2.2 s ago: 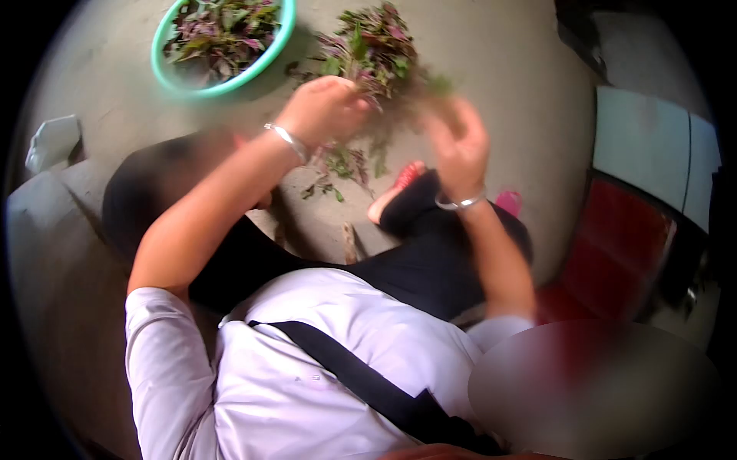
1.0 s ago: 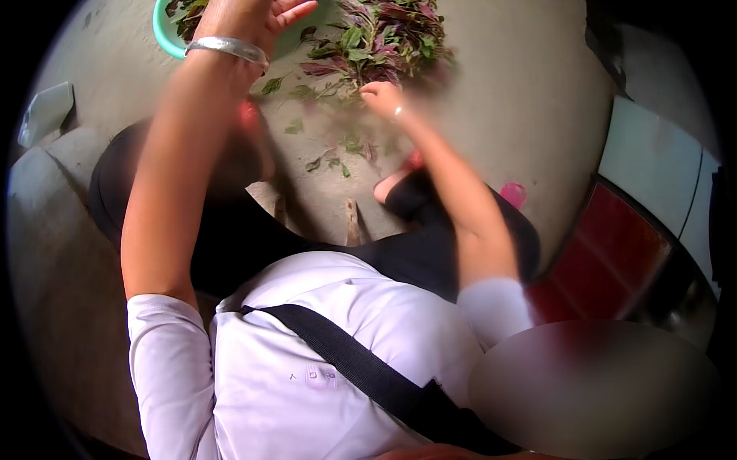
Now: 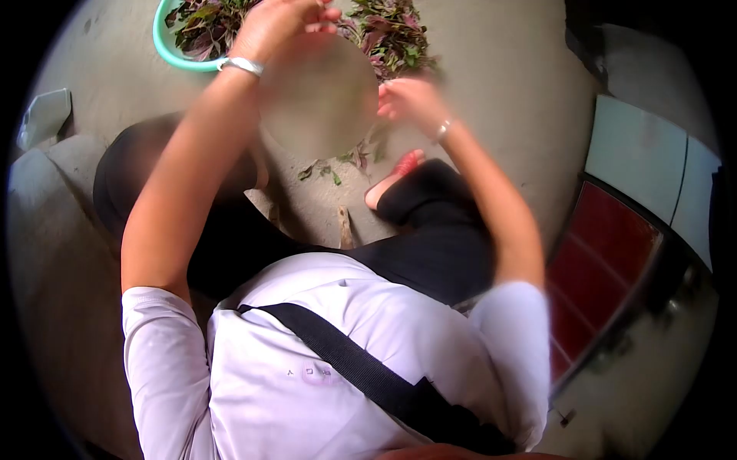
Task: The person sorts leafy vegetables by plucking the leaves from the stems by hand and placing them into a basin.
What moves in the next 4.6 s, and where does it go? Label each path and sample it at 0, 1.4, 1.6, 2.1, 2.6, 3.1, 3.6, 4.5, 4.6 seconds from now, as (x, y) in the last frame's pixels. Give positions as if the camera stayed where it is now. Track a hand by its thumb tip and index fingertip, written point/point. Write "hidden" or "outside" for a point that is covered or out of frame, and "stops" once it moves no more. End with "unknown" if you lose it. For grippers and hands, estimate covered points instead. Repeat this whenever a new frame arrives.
amaranth stem with broad green and red leaves: (346, 98) (453, 129) (441, 125) (454, 151) (460, 123) (429, 62) (430, 90) (429, 100) (436, 106)
left hand: (318, 1)/outside (422, 141)/(414, 155) (417, 146)/(415, 153) (417, 165)/(414, 167) (422, 141)/(423, 151) (412, 107)/(408, 117) (401, 119)/(402, 117) (412, 119)/(417, 117) (415, 119)/(420, 116)
right hand: (390, 83)/(379, 95) (474, 129)/(450, 117) (455, 154)/(444, 123) (464, 145)/(435, 123) (466, 123)/(458, 104) (439, 134)/(442, 143) (454, 110)/(458, 93) (439, 121)/(441, 111) (442, 124)/(444, 111)

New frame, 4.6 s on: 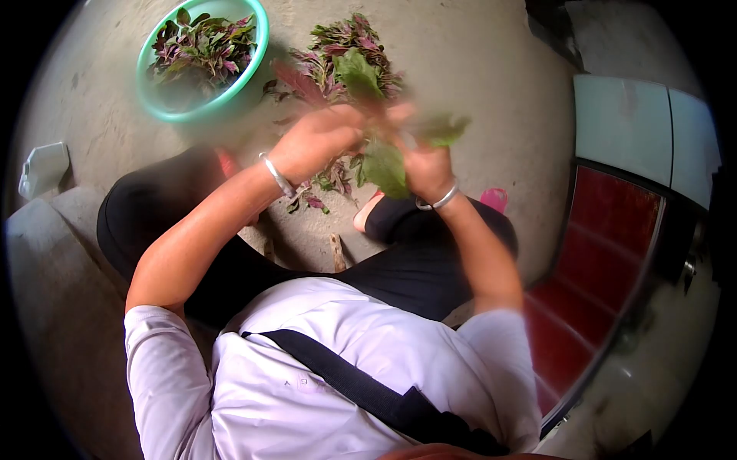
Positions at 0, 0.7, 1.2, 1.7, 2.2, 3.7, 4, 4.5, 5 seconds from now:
amaranth stem with broad green and red leaves: (378, 117) (343, 118) hidden hidden hidden hidden hidden hidden hidden
branched green and purple amaranth stem: hidden hidden hidden (323, 93) (344, 80) (359, 83) (351, 85) (350, 85) (345, 87)
left hand: (361, 134)/(366, 130) (353, 141)/(353, 141) (206, 37)/(204, 34) (221, 29)/(226, 23) (280, 68)/(287, 64) (361, 119)/(366, 115) (363, 115)/(365, 116) (370, 120)/(370, 117) (362, 117)/(364, 121)
right hand: (387, 133)/(384, 121) (354, 163)/(353, 160) (325, 134)/(325, 128) (317, 116)/(316, 115) (412, 111)/(404, 104) (379, 124)/(376, 122) stops

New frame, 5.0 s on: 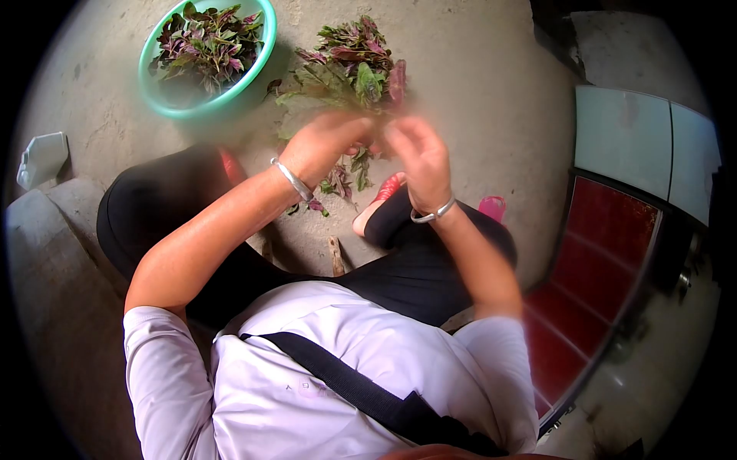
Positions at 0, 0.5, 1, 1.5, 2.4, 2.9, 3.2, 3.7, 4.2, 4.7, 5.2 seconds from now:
branched green and purple amaranth stem: (355, 94) (354, 96) (361, 109) (367, 109) (358, 110) (354, 111) (353, 112) (354, 111) (346, 111) (339, 112) (338, 116)
left hand: (371, 126)/(372, 129) (370, 128)/(371, 131) (371, 148)/(371, 136) (373, 138)/(383, 141) (372, 127)/(376, 138) (367, 127)/(371, 138) (365, 138)/(367, 143) (368, 139)/(375, 140) (365, 136)/(369, 145) (366, 146)/(364, 155) (369, 147)/(369, 158)
right hand: (391, 131)/(389, 129) (397, 130)/(399, 125) (394, 133)/(402, 129) (405, 132)/(409, 137) (407, 131)/(404, 135) (406, 133)/(406, 136) (407, 134)/(408, 135) (411, 137)/(411, 139) (410, 138)/(412, 139) (405, 139)/(406, 113) (395, 142)/(393, 136)

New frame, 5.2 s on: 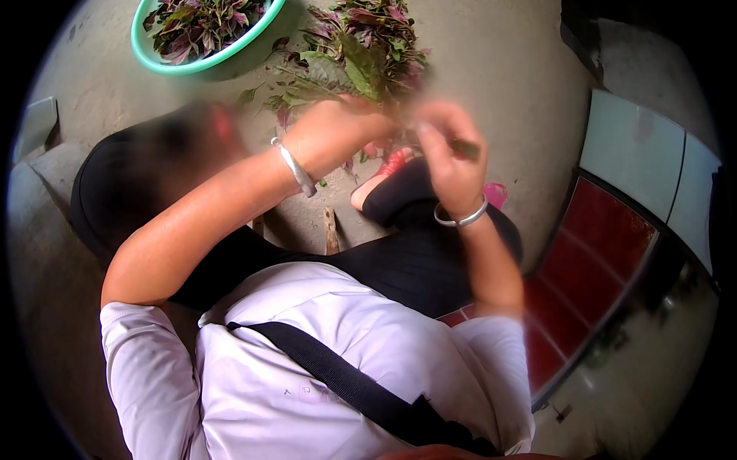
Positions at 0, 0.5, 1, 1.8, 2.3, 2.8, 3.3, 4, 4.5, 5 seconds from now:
branched green and purple amaranth stem: (359, 84) (362, 84) (364, 85) (369, 86) (369, 80) (296, 22) (301, 24) (333, 38) (376, 67) (373, 78)
left hand: (392, 126)/(389, 137) (390, 127)/(385, 137) (390, 134)/(381, 142) (397, 139)/(380, 144) (394, 135)/(375, 138) (324, 44)/(324, 53) (328, 44)/(329, 48) (352, 62)/(352, 65) (394, 118)/(387, 117) (379, 101)/(386, 109)
right hand: (424, 125)/(422, 116) (410, 139)/(412, 135) (409, 131)/(404, 127) (412, 130)/(407, 125) (431, 122)/(427, 111) (449, 117)/(442, 108) (432, 124)/(421, 114) (360, 173)/(366, 160) (412, 109)/(414, 95) (423, 111)/(419, 102)

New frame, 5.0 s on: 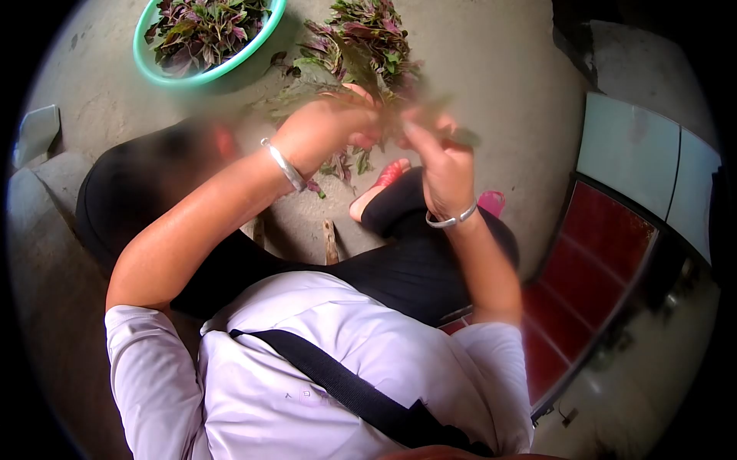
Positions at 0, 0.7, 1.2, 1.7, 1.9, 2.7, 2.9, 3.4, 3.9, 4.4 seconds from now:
branched green and purple amaranth stem: (366, 92) (368, 94) (365, 90) (365, 87) (369, 86) (367, 78) (376, 87) (394, 105) (404, 103) (402, 97)
left hand: (372, 114)/(379, 122) (375, 117)/(377, 120) (377, 122)/(376, 119) (377, 139)/(379, 126) (378, 142)/(381, 126) (366, 119)/(373, 105) (371, 121)/(374, 113) (385, 133)/(391, 114) (389, 129)/(391, 125) (384, 124)/(390, 125)
right hand: (414, 123)/(410, 114) (412, 125)/(408, 116) (420, 126)/(430, 108) (398, 139)/(404, 130) (400, 139)/(405, 133) (400, 160)/(402, 156) (418, 130)/(416, 123) (425, 110)/(422, 107) (434, 106)/(427, 111) (441, 106)/(434, 117)

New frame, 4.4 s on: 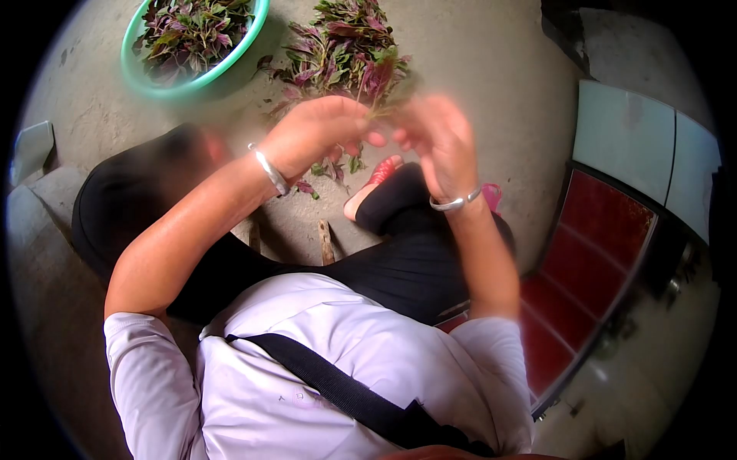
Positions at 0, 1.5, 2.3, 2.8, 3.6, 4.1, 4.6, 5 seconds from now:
left hand: (365, 121)/(372, 121) (365, 121)/(372, 121) (366, 119)/(371, 122) (367, 120)/(369, 123) (363, 126)/(373, 131) (364, 128)/(380, 134) (367, 120)/(383, 128) (362, 108)/(380, 123)
right hand: (422, 98)/(417, 110) (419, 113)/(408, 104) (420, 119)/(409, 114) (429, 116)/(415, 108) (419, 110)/(408, 107) (418, 118)/(411, 107) (429, 117)/(423, 96) (448, 103)/(437, 97)

